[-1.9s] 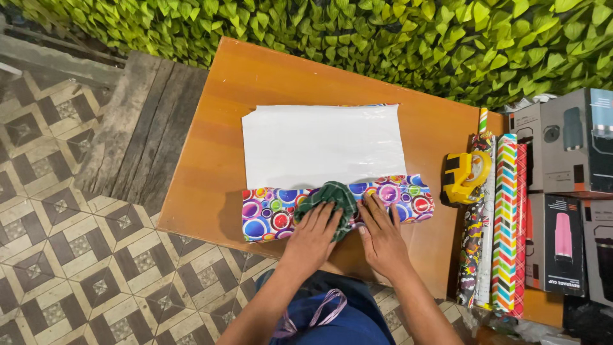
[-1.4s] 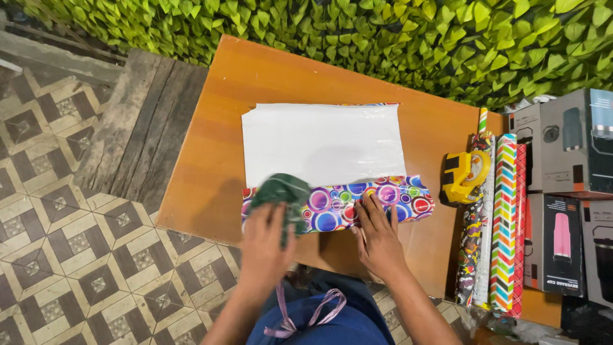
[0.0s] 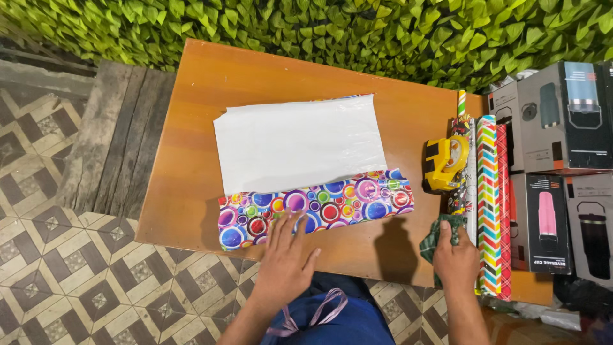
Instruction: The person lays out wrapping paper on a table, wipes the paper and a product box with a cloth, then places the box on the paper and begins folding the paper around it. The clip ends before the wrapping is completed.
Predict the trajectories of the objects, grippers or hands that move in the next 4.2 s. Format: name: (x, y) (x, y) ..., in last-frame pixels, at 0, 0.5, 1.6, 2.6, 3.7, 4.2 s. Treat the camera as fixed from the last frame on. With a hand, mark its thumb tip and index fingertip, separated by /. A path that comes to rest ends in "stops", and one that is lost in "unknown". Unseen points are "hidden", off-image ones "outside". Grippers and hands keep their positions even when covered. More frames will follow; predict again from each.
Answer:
green plaid cloth: (442, 240) (424, 217) (422, 223) stops
colorful circle-patterned wrapping paper: (306, 176) (306, 176) (307, 177) (311, 188) (318, 179) (322, 183)
left hand: (317, 251)/(305, 216) (304, 243)/(298, 203) (290, 252)/(296, 235) (288, 242)/(296, 242) (276, 217)/(287, 228) (232, 215)/(230, 211)
right hand: (446, 223)/(454, 226) (407, 232)/(438, 214) (317, 240)/(302, 185) (312, 232)/(304, 178) (317, 185)/(324, 158) (409, 246)/(411, 238)

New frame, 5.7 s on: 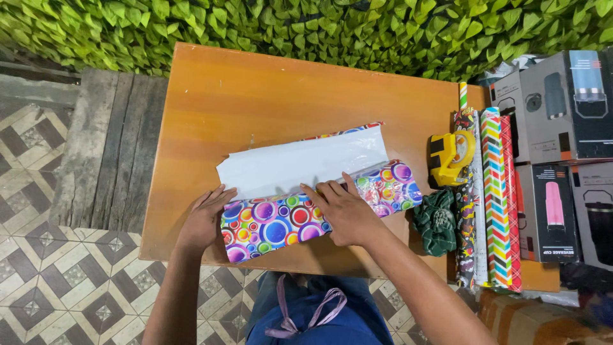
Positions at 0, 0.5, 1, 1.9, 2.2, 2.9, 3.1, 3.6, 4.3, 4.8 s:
green plaid cloth: (437, 222) (437, 222) (433, 219) (306, 202) (375, 185) (328, 204) (305, 208) (312, 219) (322, 204) (259, 222)
left hand: (220, 211)/(233, 194) (201, 210)/(206, 185) (302, 264)/(287, 230) (304, 237)/(300, 203) (316, 239)/(299, 188) (348, 236)/(347, 204) (318, 231)/(315, 205) (329, 246)/(325, 217) (344, 225)/(337, 199) (280, 227)/(270, 205)
right hand: (336, 230)/(306, 185) (334, 233)/(308, 188) (417, 234)/(441, 216) (314, 227)/(317, 198) (363, 206)/(375, 183) (360, 226)/(351, 205) (354, 222)/(350, 202) (350, 222)/(348, 202) stops

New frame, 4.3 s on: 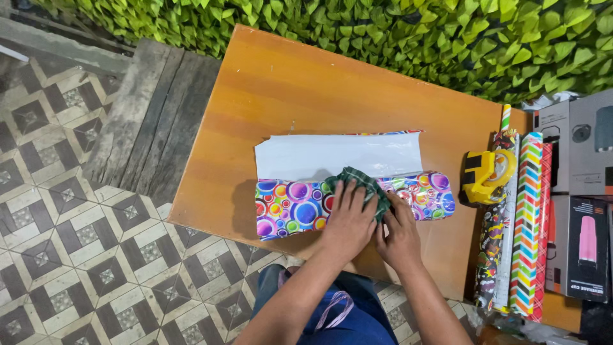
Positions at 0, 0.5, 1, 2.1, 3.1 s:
green plaid cloth: (359, 191) (298, 193) (374, 220) (378, 199) (458, 240)
left hand: (371, 220)/(370, 193) (309, 209)/(305, 185) (362, 251)/(353, 201) (341, 228)/(333, 193) (340, 231)/(334, 194)
right hand: (379, 219)/(381, 202) (375, 218)/(379, 197) (378, 222)/(376, 204) (370, 215)/(376, 191) (438, 243)/(469, 233)

